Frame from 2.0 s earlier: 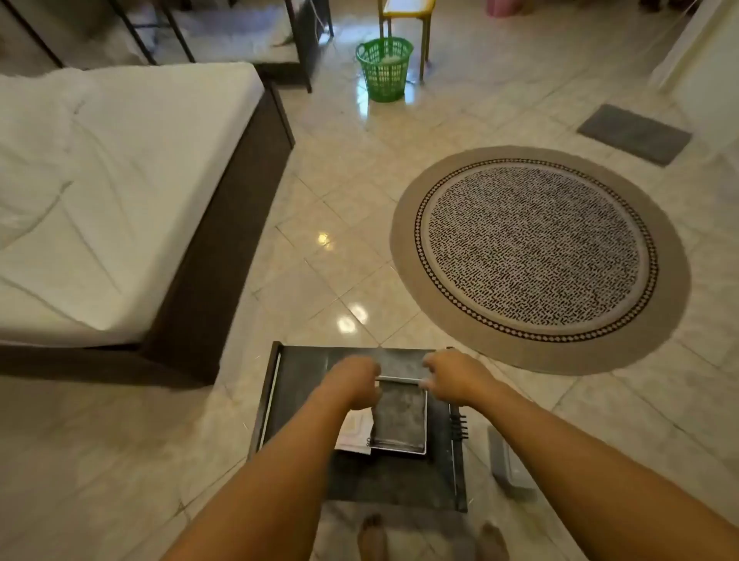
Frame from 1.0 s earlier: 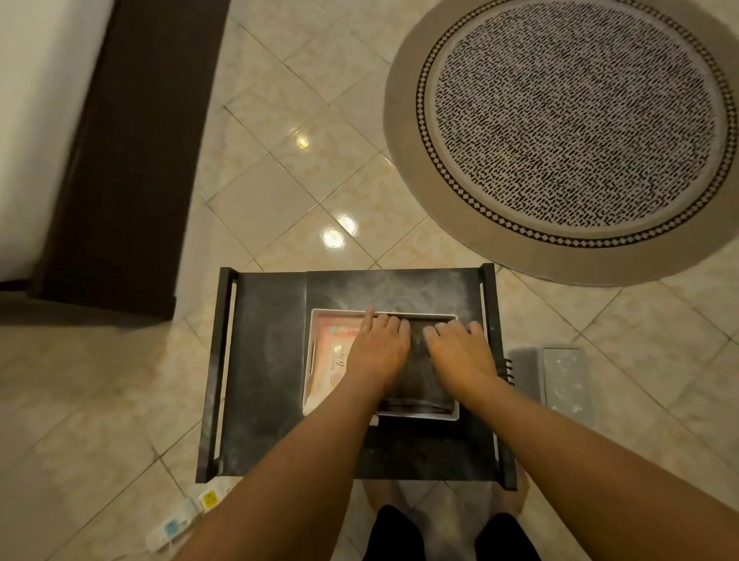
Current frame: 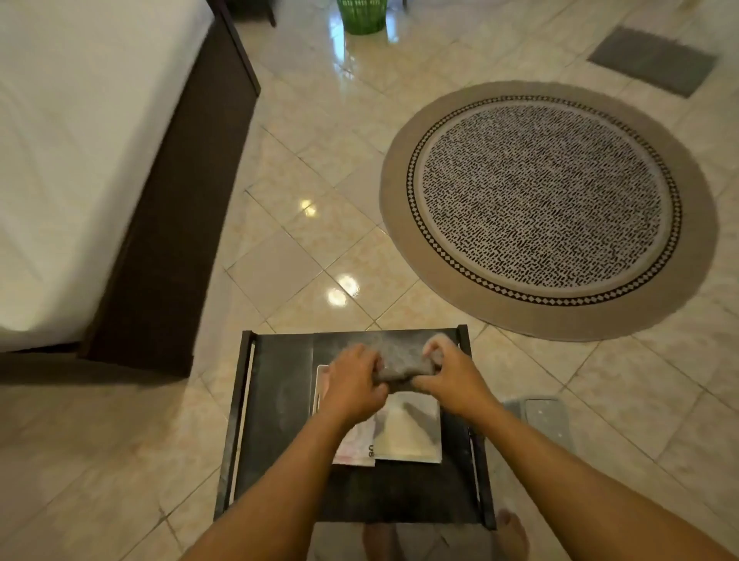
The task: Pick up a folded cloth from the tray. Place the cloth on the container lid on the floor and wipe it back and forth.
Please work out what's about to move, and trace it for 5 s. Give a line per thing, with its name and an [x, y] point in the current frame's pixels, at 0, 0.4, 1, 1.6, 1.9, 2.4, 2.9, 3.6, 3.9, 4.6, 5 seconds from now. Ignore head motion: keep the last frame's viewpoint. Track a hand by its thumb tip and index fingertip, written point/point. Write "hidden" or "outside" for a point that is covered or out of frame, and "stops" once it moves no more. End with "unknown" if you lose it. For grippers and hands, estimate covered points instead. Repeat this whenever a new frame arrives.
folded gray cloth: [404, 363] [471, 332] [692, 321] [626, 358] [604, 375] [561, 392] [578, 472] [603, 542] [583, 491] [560, 453] [560, 463]
left hand: [391, 383]/[385, 372] [427, 299]/[423, 300] [592, 312]/[594, 254] [586, 371]/[549, 296] [575, 382]/[550, 320] [539, 394]/[525, 349] [554, 462]/[541, 416] [575, 524]/[563, 477] [562, 481]/[547, 437] [539, 447]/[531, 415] [543, 457]/[532, 425]
right hand: [410, 382]/[421, 359] [481, 283]/[482, 265] [687, 328]/[654, 253] [657, 380]/[619, 307] [627, 388]/[599, 328] [576, 399]/[563, 356] [595, 468]/[581, 420] [620, 533]/[605, 481] [595, 488]/[583, 438] [579, 433]/[577, 408] [574, 452]/[569, 421]

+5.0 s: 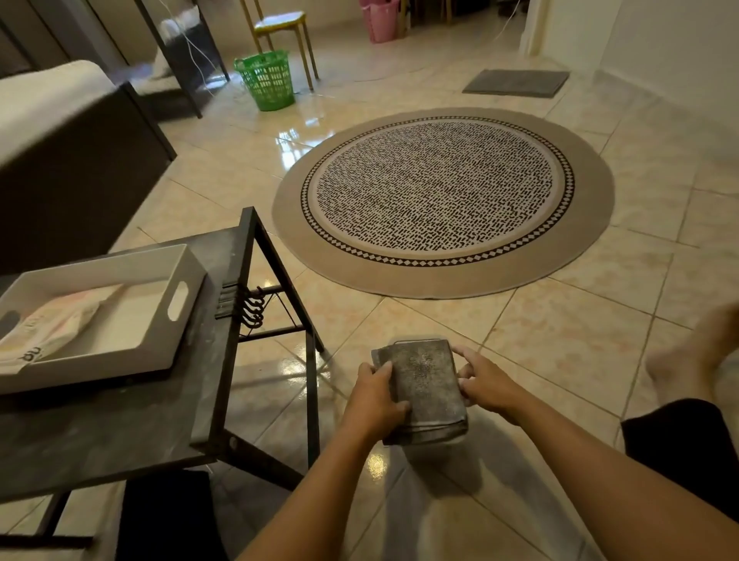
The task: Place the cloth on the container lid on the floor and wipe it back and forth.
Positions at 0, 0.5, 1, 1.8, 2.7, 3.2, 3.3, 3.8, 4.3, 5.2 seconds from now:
folded gray cloth: [421, 389] [415, 413] [412, 425] [408, 426] [407, 418] [401, 416] [404, 423] [407, 418] [408, 427] [402, 425]
left hand: [411, 397]/[393, 356] [444, 415]/[436, 367] [441, 408]/[429, 366] [440, 413]/[426, 371] [437, 400]/[428, 361] [427, 403]/[417, 364] [432, 410]/[420, 370] [443, 407]/[430, 366] [425, 414]/[413, 372] [431, 409]/[420, 369]
right hand: [459, 384]/[448, 345] [458, 408]/[438, 355] [457, 420]/[435, 365] [455, 418]/[435, 366] [452, 419]/[432, 367] [453, 418]/[429, 365] [453, 418]/[429, 364] [453, 418]/[429, 365] [449, 418]/[429, 365] [446, 416]/[426, 364]

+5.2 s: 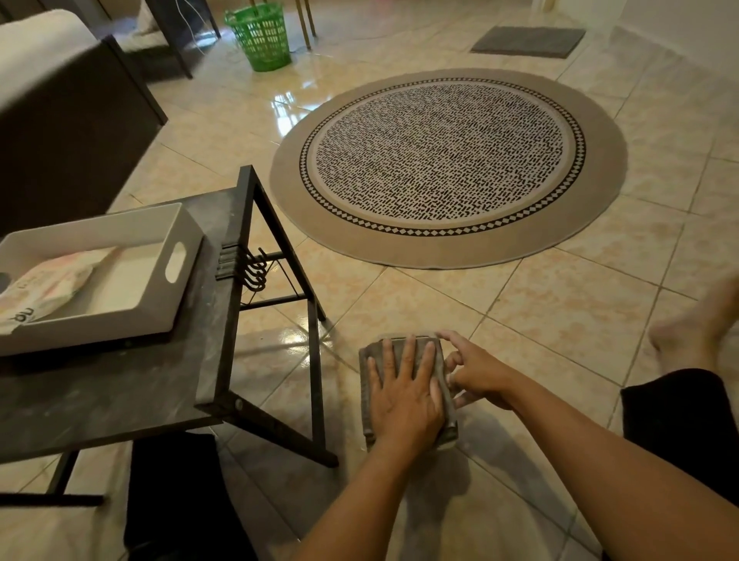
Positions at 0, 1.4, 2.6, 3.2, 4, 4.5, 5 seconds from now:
folded gray cloth: [408, 391] [413, 419] [396, 382] [405, 387] [406, 398] [402, 414] [405, 412]
left hand: [437, 376]/[426, 336] [452, 405]/[433, 361] [424, 361]/[418, 324] [436, 377]/[433, 337] [442, 380]/[429, 343] [438, 404]/[427, 360] [440, 403]/[424, 360]

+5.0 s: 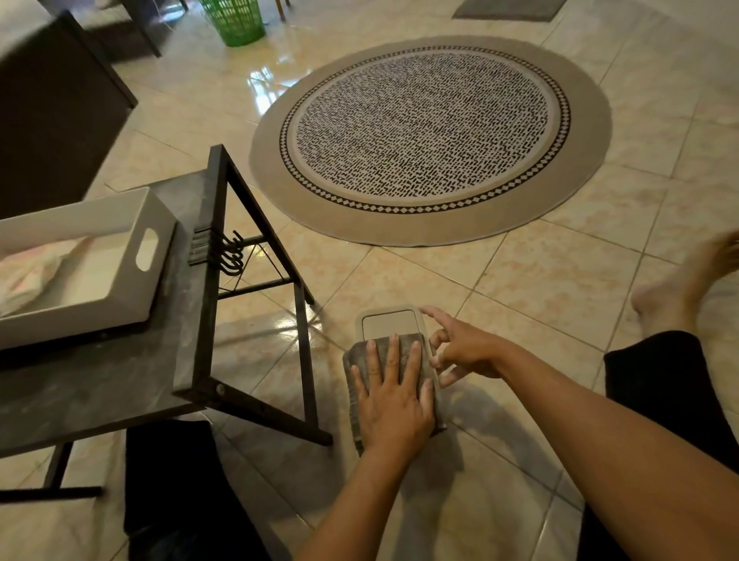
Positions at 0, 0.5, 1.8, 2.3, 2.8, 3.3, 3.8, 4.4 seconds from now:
folded gray cloth: [393, 387] [397, 368] [388, 371] [390, 372] [389, 371] [404, 368] [403, 371] [385, 363]
gray lidded plastic container: [395, 325] [395, 325] [418, 328] [436, 350] [429, 348] stops
left hand: [426, 377]/[410, 337] [431, 358]/[424, 317] [416, 380]/[423, 342] [431, 371]/[423, 331] [421, 362]/[415, 327] [436, 361]/[429, 325] [438, 363]/[424, 325] [414, 346]/[397, 308]
right hand: [437, 366]/[416, 308] [440, 365]/[414, 306] [448, 297]/[431, 287] [456, 341]/[435, 305] [452, 350]/[428, 313] stops

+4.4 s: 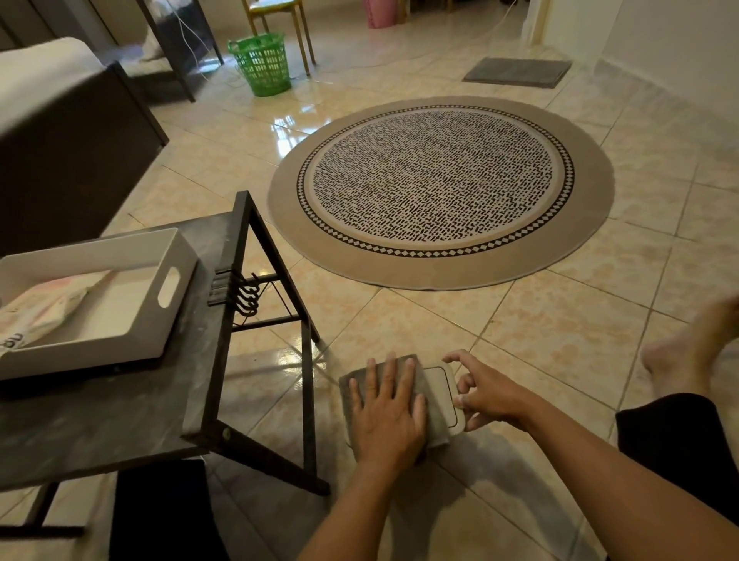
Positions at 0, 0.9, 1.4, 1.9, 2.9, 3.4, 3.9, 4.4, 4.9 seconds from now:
folded gray cloth: [390, 411] [387, 421] [398, 406] [403, 409] [363, 406] [368, 414] [415, 417] [398, 421] [387, 420]
gray lidded plastic container: [434, 399] [434, 399] [434, 399] [434, 399] [434, 399] [434, 399] [434, 399] [434, 399] [409, 381]
left hand: [420, 394]/[404, 354] [420, 414]/[413, 371] [430, 396]/[425, 357] [433, 398]/[428, 357] [389, 387]/[375, 350] [392, 397]/[376, 358] [451, 412]/[452, 371] [435, 421]/[417, 384] [419, 417]/[415, 376]
right hand: [458, 401]/[440, 361] [453, 396]/[435, 358] [457, 407]/[435, 358] [457, 407]/[435, 358] [455, 411]/[434, 357] [453, 411]/[434, 356] [462, 416]/[431, 358] [457, 418]/[436, 356] [429, 360]/[416, 357]

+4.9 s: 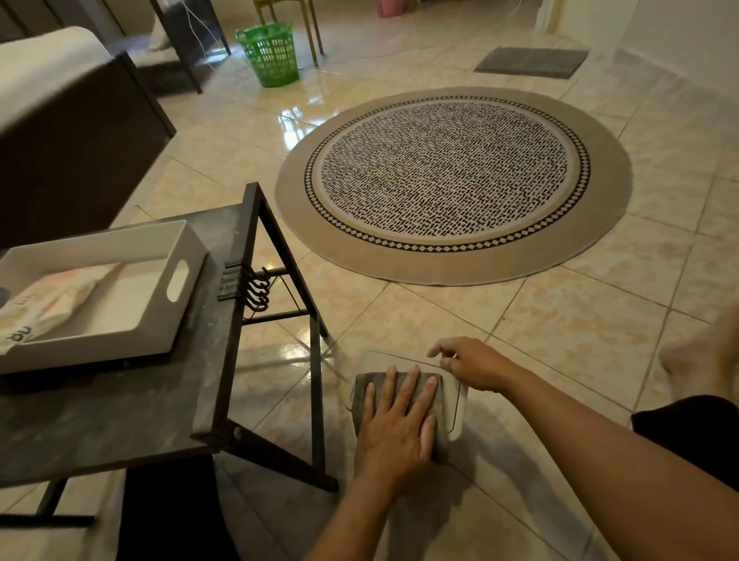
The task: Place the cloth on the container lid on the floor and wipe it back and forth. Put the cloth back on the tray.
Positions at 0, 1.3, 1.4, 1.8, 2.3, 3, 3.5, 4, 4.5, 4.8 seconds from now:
folded gray cloth: [398, 419] [431, 421] [429, 426] [427, 402] [425, 400] [432, 455] [421, 404] [429, 405] [437, 420] [428, 407]
gray lidded plastic container: [420, 379] [481, 412] [460, 370] stops
left hand: [431, 417]/[428, 374] [458, 401]/[451, 360] [447, 407]/[445, 365] [456, 380]/[445, 342] [452, 381]/[442, 341] [466, 438]/[445, 389] [450, 383]/[442, 344] [462, 383]/[444, 344] [429, 393]/[386, 379] [408, 385]/[395, 393]
right hand: [442, 358]/[428, 355] [472, 386]/[451, 350] [472, 386]/[452, 351] [474, 390]/[449, 352] [472, 392]/[452, 354] [468, 392]/[450, 355] [473, 407]/[449, 354] [476, 409]/[449, 353] [478, 404]/[456, 352] [478, 388]/[459, 339]

